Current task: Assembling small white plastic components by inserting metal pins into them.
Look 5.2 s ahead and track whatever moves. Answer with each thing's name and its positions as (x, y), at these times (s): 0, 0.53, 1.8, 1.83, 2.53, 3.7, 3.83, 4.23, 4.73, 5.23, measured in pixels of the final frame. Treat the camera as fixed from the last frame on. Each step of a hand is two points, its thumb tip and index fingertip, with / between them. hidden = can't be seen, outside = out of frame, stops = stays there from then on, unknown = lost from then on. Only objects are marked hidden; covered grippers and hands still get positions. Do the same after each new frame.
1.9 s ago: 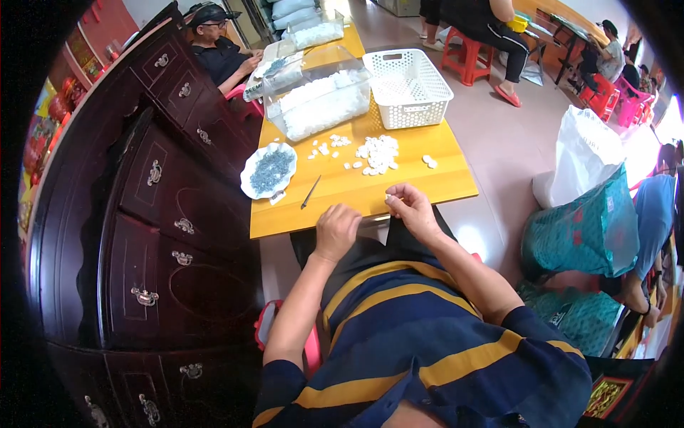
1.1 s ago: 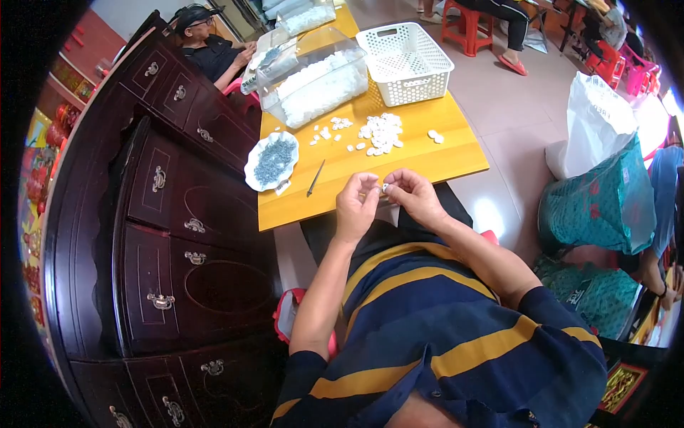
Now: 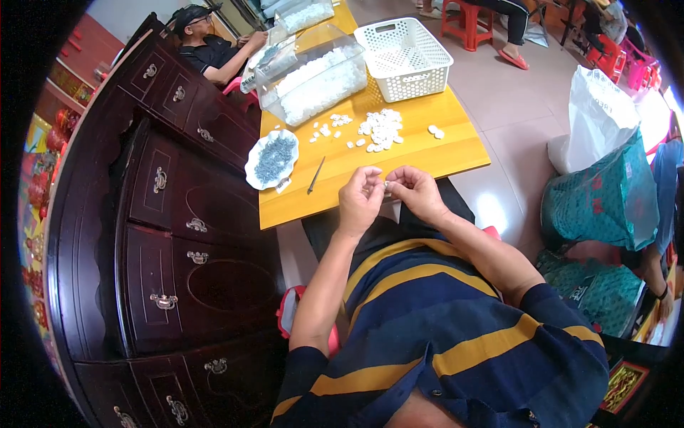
small white plastic insert: (386, 184) (402, 165) (387, 182) (388, 182) (386, 184) (384, 186) stops
left hand: (382, 184)/(379, 173) (371, 154)/(368, 141) (373, 185)/(371, 173) (374, 186)/(372, 173) (377, 189)/(378, 175) (384, 193)/(379, 171) (382, 193)/(377, 175) (387, 194)/(381, 181) (383, 193)/(381, 178) (381, 191)/(378, 177)
right hand: (390, 184)/(389, 181) (403, 165)/(400, 160) (390, 181)/(386, 177) (390, 181)/(386, 177) (389, 183)/(385, 181) (386, 182)/(382, 187) (386, 183)/(383, 188) (389, 179)/(386, 187) (384, 180)/(382, 190) (386, 181)/(380, 191)

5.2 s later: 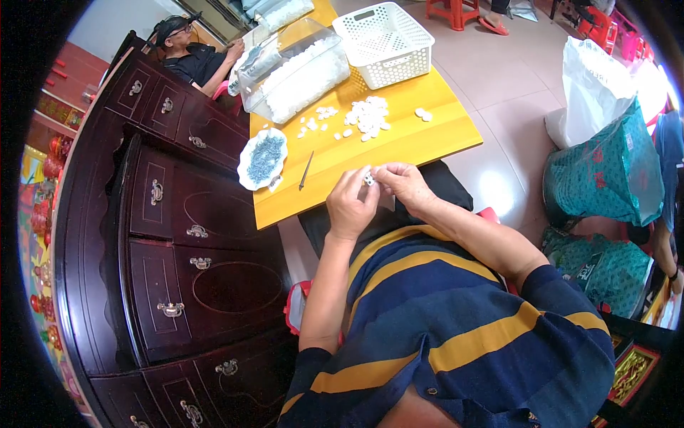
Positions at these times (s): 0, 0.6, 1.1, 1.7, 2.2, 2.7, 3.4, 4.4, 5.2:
white oval plastic shell: (368, 180) (369, 179) (368, 179) (369, 177) (427, 128) (429, 128) stops
left hand: (371, 181)/(366, 167) (372, 181)/(370, 169) (371, 179)/(371, 169) (370, 179)/(370, 168) (353, 161)/(344, 145) (345, 145)/(338, 127) (337, 121)/(334, 115) (340, 106)/(336, 107) (363, 158)/(361, 150)
right hand: (375, 170)/(370, 180) (375, 172)/(370, 181) (374, 171)/(371, 179) (377, 172)/(373, 181) (426, 121)/(433, 125) (379, 111)/(386, 109) (411, 132)/(386, 133) (375, 98)/(375, 102) (368, 152)/(370, 161)

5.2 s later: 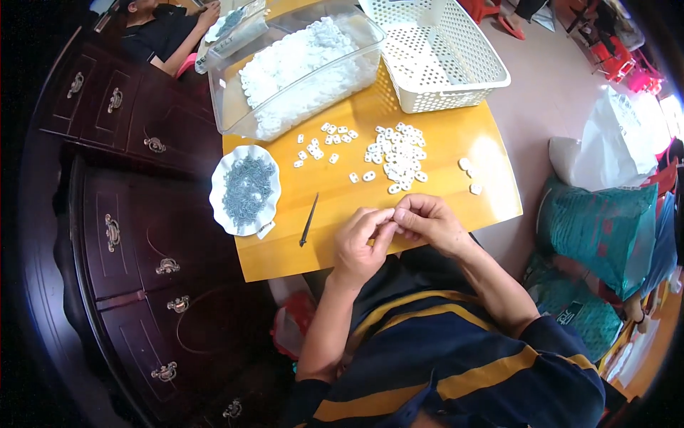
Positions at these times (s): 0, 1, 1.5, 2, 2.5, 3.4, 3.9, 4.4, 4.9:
small white plastic insert: (354, 178) hidden hidden (414, 221) (415, 221) (423, 218) (421, 219) (432, 208) (433, 208)
white oval plastic shell: (369, 175) (369, 175) (369, 175) (369, 175) (369, 175) (369, 175) (369, 175) (369, 175) (379, 188)
left hand: (392, 222)/(392, 214) (343, 203)/(343, 200) (346, 205)/(347, 202) (405, 220)/(405, 222) (409, 220)/(410, 216) (411, 217)/(411, 217) (415, 220)/(413, 218) (376, 198)/(374, 186) (371, 193)/(370, 185)
right hand: (397, 212)/(397, 222) (360, 181)/(363, 174) (362, 191)/(364, 183) (422, 220)/(419, 219) (419, 221)/(421, 217) (427, 215)/(423, 222) (423, 219)/(420, 222) (433, 208)/(429, 210) (434, 206)/(428, 203)

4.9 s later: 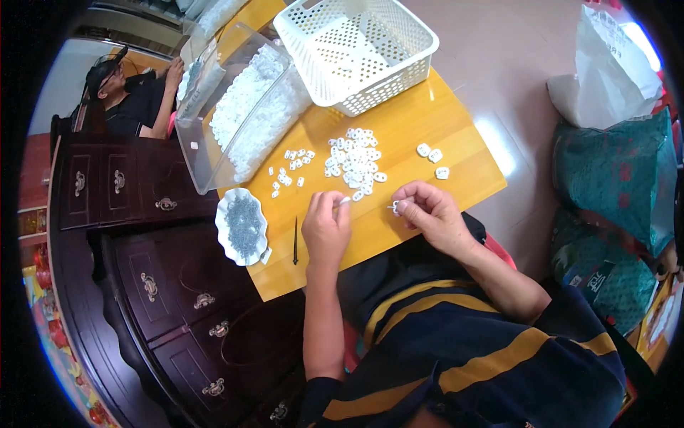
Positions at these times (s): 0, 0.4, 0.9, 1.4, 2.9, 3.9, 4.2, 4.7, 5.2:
small white plastic insert: (397, 208) (393, 203) (409, 211) (397, 233) (394, 242) (385, 254) stops
white oval plastic shell: (344, 200) (334, 229) (368, 254) (370, 254) (361, 255) (376, 261) stops
left hand: (343, 204)/(340, 197) (333, 228)/(331, 222) (375, 257)/(367, 244) (378, 258)/(368, 247) (367, 257)/(359, 246) (380, 265)/(373, 250) stops
right hand: (399, 205)/(394, 203) (395, 203)/(392, 201) (410, 208)/(408, 205) (400, 230)/(396, 226) (397, 238)/(392, 235) (393, 251)/(386, 249) (393, 250)/(386, 248) (391, 252)/(386, 251) (391, 253)/(387, 254)

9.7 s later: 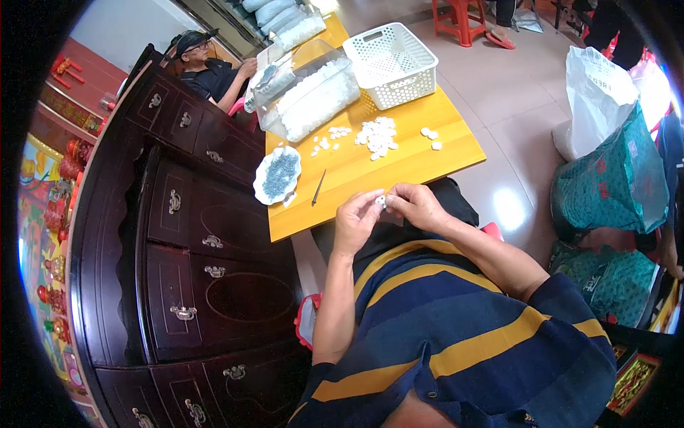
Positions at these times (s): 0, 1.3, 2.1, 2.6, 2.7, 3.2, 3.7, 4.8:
small white plastic insert: (384, 201) hidden hidden hidden hidden hidden (410, 169) (410, 169)
white oval plastic shell: (381, 200) (369, 192) (389, 185) (399, 183) (396, 183) (394, 184) (390, 188) (390, 189)
thin dark pointed tool: (318, 187) (318, 187) (318, 187) (318, 187) (317, 179) (371, 179) (389, 189) (391, 194)
left hand: (380, 204)/(383, 193) (369, 194)/(372, 188) (386, 186)/(388, 185) (333, 186)/(323, 177) (322, 186)/(316, 180) (357, 191)/(357, 187) (372, 198)/(373, 195) (379, 199)/(381, 195)
right hand: (389, 199)/(390, 204) (405, 182)/(408, 182) (394, 190)/(395, 184) (400, 180)/(400, 180) (397, 181)/(395, 180) (397, 182)/(391, 178) (393, 186)/(386, 183) (393, 187)/(385, 187)

